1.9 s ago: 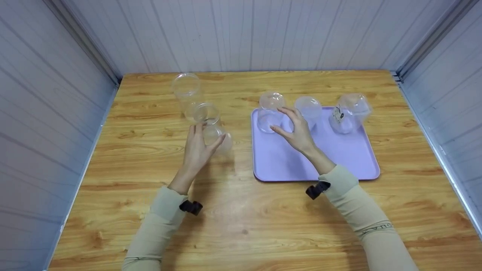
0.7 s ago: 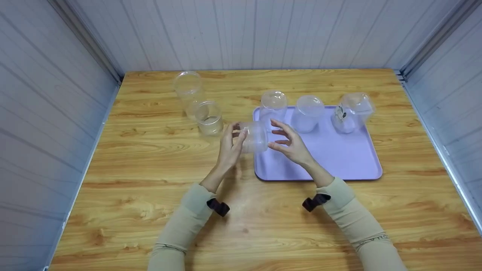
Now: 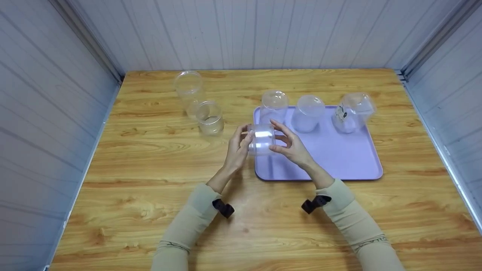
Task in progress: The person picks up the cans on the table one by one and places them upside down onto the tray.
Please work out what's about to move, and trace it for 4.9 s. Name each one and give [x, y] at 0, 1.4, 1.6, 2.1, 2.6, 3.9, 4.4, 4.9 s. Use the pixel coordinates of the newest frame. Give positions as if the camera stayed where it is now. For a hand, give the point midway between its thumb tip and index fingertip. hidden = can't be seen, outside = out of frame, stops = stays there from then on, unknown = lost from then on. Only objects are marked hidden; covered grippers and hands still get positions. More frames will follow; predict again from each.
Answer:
short clear plastic can: [261, 139] [274, 141] [281, 142] [294, 145] [305, 150] [344, 150] [351, 150] [355, 151]
left hand: [249, 128] [238, 127] [232, 127] [219, 119] [217, 114] [218, 108] stops
right hand: [268, 132] [276, 132] [279, 134] [289, 137] [300, 142] [340, 138] [347, 140] [350, 141]

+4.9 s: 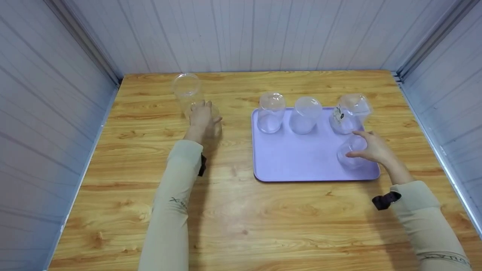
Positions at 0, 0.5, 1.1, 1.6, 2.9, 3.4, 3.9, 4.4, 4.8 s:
medium clear plastic can: [207, 120] [206, 120] [208, 121] [211, 123] [227, 133] [238, 137] [253, 139] [263, 144] [268, 148]
left hand: [214, 108] [213, 109] [211, 108] [214, 107] [221, 119] [228, 123] [239, 126] [249, 131] [253, 135]
right hand: [347, 142] [347, 144] [347, 143] [343, 138] [311, 133] [307, 133] [298, 134] [289, 139] [282, 143]

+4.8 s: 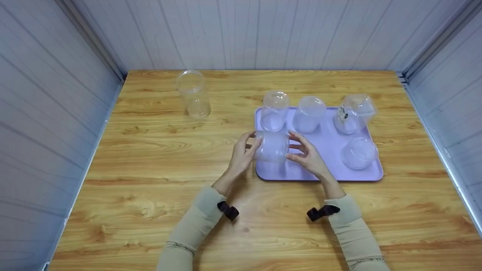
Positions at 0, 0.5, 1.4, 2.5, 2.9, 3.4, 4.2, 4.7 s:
medium clear plastic can: [271, 147] [277, 148] [282, 149] [304, 148] [312, 148] [317, 151] stops
left hand: [256, 133] [261, 134] [251, 126] [210, 90] [200, 81] [191, 78] [192, 76] [189, 74]
right hand: [285, 142] [285, 142] [290, 142] [303, 140] [309, 138] [313, 142] [310, 145] [311, 146]

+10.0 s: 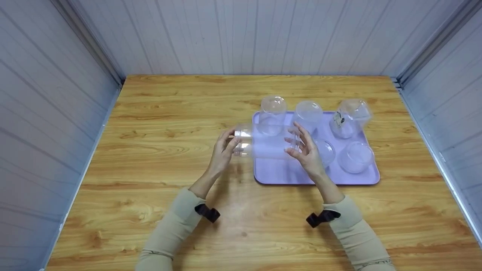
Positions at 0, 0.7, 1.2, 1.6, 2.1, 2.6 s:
tall clear plastic can: [267, 142] [274, 138] [283, 140] [284, 146] [281, 147] [277, 146]
left hand: [236, 131] [234, 134] [229, 136] [225, 135] [219, 123] [213, 108]
right hand: [287, 134] [294, 130] [289, 131] [284, 135] [276, 136] [268, 134]

